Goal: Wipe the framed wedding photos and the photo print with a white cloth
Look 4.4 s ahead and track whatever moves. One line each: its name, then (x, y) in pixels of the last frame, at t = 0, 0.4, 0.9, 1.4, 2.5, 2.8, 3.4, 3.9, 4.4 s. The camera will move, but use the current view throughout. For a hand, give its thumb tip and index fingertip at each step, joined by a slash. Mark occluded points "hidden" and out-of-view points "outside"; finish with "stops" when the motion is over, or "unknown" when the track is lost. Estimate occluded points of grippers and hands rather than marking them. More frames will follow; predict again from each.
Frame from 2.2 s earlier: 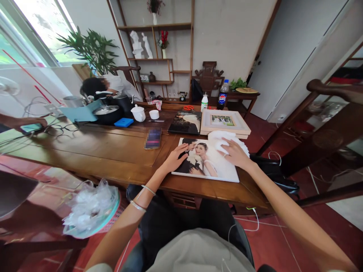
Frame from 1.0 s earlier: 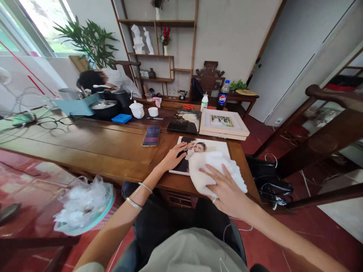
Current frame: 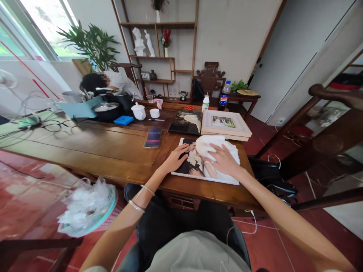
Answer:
white cloth: (216, 150) (213, 164) (214, 144) (207, 169) (209, 145) (202, 148) (218, 161) (206, 172) (227, 147)
left hand: (188, 155)/(191, 148) (189, 154)/(192, 147) (189, 155)/(192, 147) (187, 153)/(192, 148) (187, 152)/(191, 146) (186, 149)/(187, 139) (188, 153)/(191, 146) stops
right hand: (210, 159)/(205, 154) (207, 185)/(198, 179) (205, 151)/(202, 146) (204, 189)/(195, 183) (200, 153)/(197, 150) (194, 161)/(190, 158) (214, 172)/(210, 171) (193, 194)/(188, 186) (218, 153)/(216, 149)

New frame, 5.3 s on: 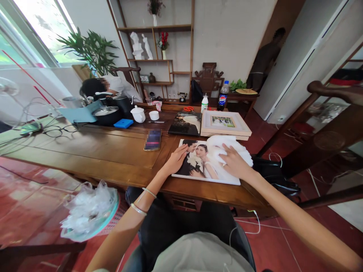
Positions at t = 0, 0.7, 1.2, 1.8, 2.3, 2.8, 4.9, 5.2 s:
white cloth: (227, 150) (225, 145) (220, 167) (219, 173) (221, 144) (212, 169) (196, 140) (208, 142)
right hand: (225, 163)/(217, 159) (222, 155)/(216, 152) (221, 188)/(213, 187) (214, 197)/(206, 192) (211, 151)/(210, 147) (206, 191)/(200, 186) (185, 138)/(186, 143) (202, 143)/(201, 142)

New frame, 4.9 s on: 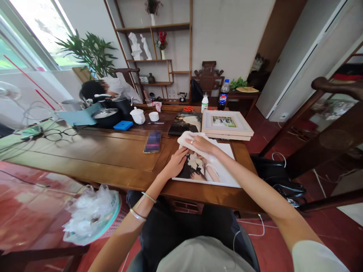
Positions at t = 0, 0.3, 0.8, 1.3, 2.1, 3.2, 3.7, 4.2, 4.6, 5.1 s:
white cloth: (196, 142) (209, 143) (223, 177) (227, 147) (225, 146) (224, 153) (219, 158) (216, 169) (214, 150) (210, 173)
right hand: (185, 140)/(186, 145) (202, 145)/(201, 143) (222, 202)/(218, 203) (217, 155)/(215, 153) (216, 153)/(214, 151) (219, 167)/(213, 165) (216, 171)/(210, 169) (213, 190)/(205, 188) (205, 160)/(201, 156) (201, 197)/(194, 189)

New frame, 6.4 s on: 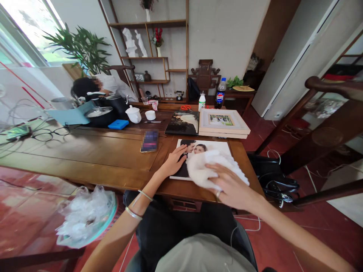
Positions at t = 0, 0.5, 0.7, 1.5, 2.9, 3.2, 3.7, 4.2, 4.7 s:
white cloth: (216, 169) (228, 156) (220, 174) (221, 175) (224, 148) (217, 179) (222, 152) (220, 150) (207, 174)
right hand: (212, 187)/(202, 182) (220, 167)/(214, 163) (220, 197)/(208, 194) (224, 199)/(213, 198) (217, 159)/(213, 156) (221, 206)/(212, 204) (216, 165)/(209, 161) (215, 161)/(210, 159) (206, 201)/(198, 196)

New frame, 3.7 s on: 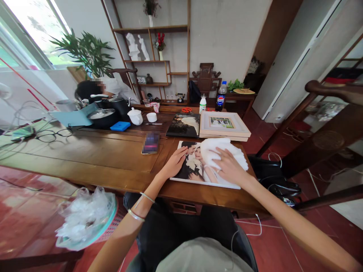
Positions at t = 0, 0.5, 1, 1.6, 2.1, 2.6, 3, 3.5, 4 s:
white cloth: (222, 154) (221, 153) (208, 176) (200, 180) (228, 155) (215, 175) (216, 147) (212, 162) (208, 163)
right hand: (216, 167)/(210, 164) (215, 163)/(210, 161) (207, 203)/(198, 198) (195, 209)/(188, 202) (218, 163)/(218, 161) (215, 199)/(208, 197) (207, 155)/(203, 150) (209, 178)/(201, 175) (207, 183)/(196, 177)

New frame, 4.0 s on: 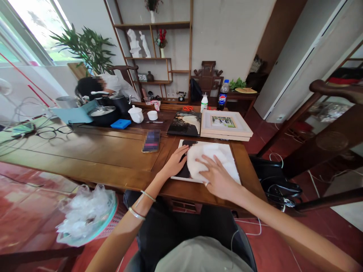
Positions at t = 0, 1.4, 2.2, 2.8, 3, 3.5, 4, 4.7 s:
white cloth: (210, 162) (225, 160) (217, 162) (220, 146) (214, 162) (205, 166) (224, 151) (223, 153)
right hand: (209, 182)/(197, 177) (221, 174)/(212, 170) (209, 181)/(203, 177) (210, 155)/(208, 150) (210, 177)/(200, 174) (202, 188)/(193, 182) (216, 158)/(213, 155) (215, 161)/(211, 157)

